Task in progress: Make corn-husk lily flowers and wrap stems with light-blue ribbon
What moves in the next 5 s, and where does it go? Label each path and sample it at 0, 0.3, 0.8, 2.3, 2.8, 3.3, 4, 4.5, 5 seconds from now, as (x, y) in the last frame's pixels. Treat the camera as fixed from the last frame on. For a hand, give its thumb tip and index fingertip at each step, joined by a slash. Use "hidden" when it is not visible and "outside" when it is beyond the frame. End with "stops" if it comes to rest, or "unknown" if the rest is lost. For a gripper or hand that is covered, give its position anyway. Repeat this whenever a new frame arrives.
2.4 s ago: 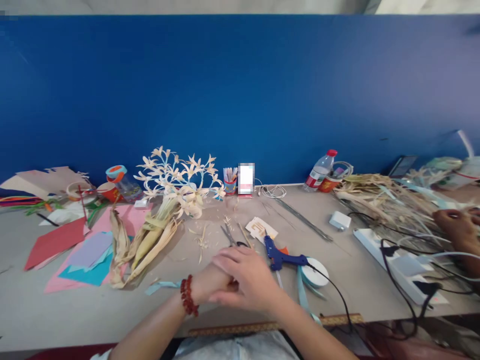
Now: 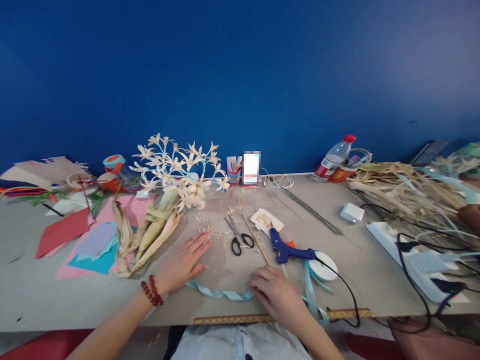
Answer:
light-blue ribbon: (229, 295) (213, 297) (201, 293) (240, 271) (225, 267) (216, 266) (218, 257) (215, 251) (242, 285)
left hand: (207, 265)/(214, 242) (198, 230)/(204, 223) (177, 234)/(178, 237) (208, 264)/(201, 235) unknown
right hand: (254, 288)/(250, 290) (225, 302)/(225, 289) (210, 300)/(211, 289) (250, 277)/(252, 282) (237, 276)/(239, 280) (223, 278)/(219, 283) (222, 268)/(224, 242) (278, 224)/(264, 212) (288, 264)/(279, 257)

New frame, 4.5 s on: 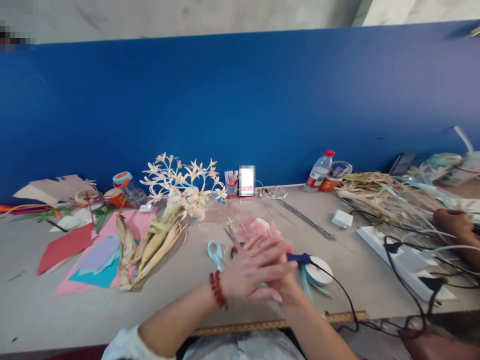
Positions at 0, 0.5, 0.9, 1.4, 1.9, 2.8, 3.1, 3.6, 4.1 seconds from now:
light-blue ribbon: (216, 254) (242, 289) (238, 257) (257, 262) stops
blue hot glue gun: (297, 258) (297, 258) (297, 258) (297, 258) (297, 258) (283, 255) (284, 251) (284, 248) (310, 234)
left hand: (275, 299)/(285, 258) (206, 265)/(219, 250) (196, 238)/(202, 226) (227, 287)/(235, 288) (234, 286)/(241, 287) (256, 283)/(264, 286) (264, 274)/(269, 265) (250, 221)/(244, 225) (248, 219)/(244, 223)
right hand: (270, 229)/(258, 220) (282, 265)/(275, 261) (273, 283)/(268, 278) (254, 308)/(248, 304) (324, 272)/(321, 264) (298, 263)/(291, 257) (298, 260)/(293, 254) (299, 259)/(292, 251) (316, 250)/(306, 246)

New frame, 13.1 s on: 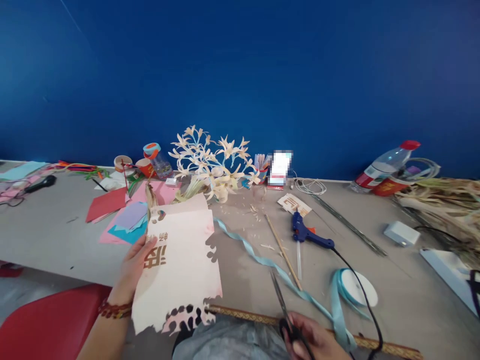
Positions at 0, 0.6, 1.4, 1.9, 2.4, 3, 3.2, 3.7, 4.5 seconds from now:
black-handled scissors: hidden (215, 313) (243, 295) (262, 283) (257, 288) (285, 287) (286, 287) (288, 284) (292, 299)
large cream paper sheet with gold characters: (179, 262) (150, 283) (192, 265) (213, 261) (210, 274) (244, 262) (245, 262) (248, 256) (199, 246)
left hand: (159, 239)/(156, 234) (116, 278)/(113, 266) (166, 250)/(160, 238) (191, 244)/(185, 232) (186, 257)/(182, 247) (227, 237)/(224, 229) (228, 235)/(226, 229) (231, 262)/(234, 255) (206, 272)/(203, 268)

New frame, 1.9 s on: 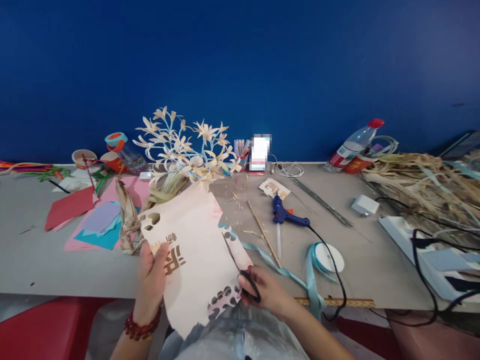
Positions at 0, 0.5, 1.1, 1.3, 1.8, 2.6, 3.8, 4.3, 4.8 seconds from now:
black-handled scissors: (241, 271) (237, 276) (263, 269) (264, 269) (266, 266) (269, 281) (257, 279) (256, 276) (254, 273)
large cream paper sheet with gold characters: (193, 255) (192, 267) (226, 251) (227, 251) (230, 245) (179, 241) (192, 246) (189, 254) (184, 258)
left hand: (168, 242)/(162, 229) (165, 255)/(161, 245) (206, 229)/(204, 221) (207, 227)/(207, 220) (212, 253)/(216, 246) (187, 266)/(185, 262) (218, 264)/(217, 262) (221, 266)/(228, 283) (219, 272)/(226, 294)
right hand: (238, 277)/(243, 288) (232, 284)/(242, 296) (256, 272)/(259, 280) (257, 273)/(264, 282) (259, 270)/(267, 280) (266, 295)/(274, 294) (254, 283)/(259, 293) (248, 281)/(257, 291) (245, 278)/(256, 287)

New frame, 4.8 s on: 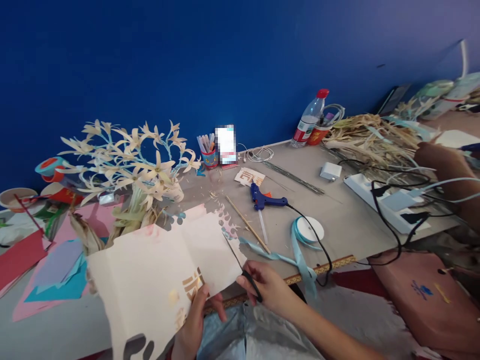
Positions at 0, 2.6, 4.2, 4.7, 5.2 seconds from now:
black-handled scissors: (243, 270) (229, 252) (204, 310) (161, 330) (237, 258)
large cream paper sheet with gold characters: (165, 280) (120, 297) hidden hidden (147, 321)
paper offcut with punched holes: hidden (213, 242) (213, 242) (159, 303) hidden
left hand: (207, 282)/(220, 301) (159, 308)/(167, 327) unknown
right hand: (234, 280)/(249, 283) (231, 249)/(218, 278) (213, 324)/(209, 309) (187, 336)/(178, 314) (222, 293)/(221, 263)

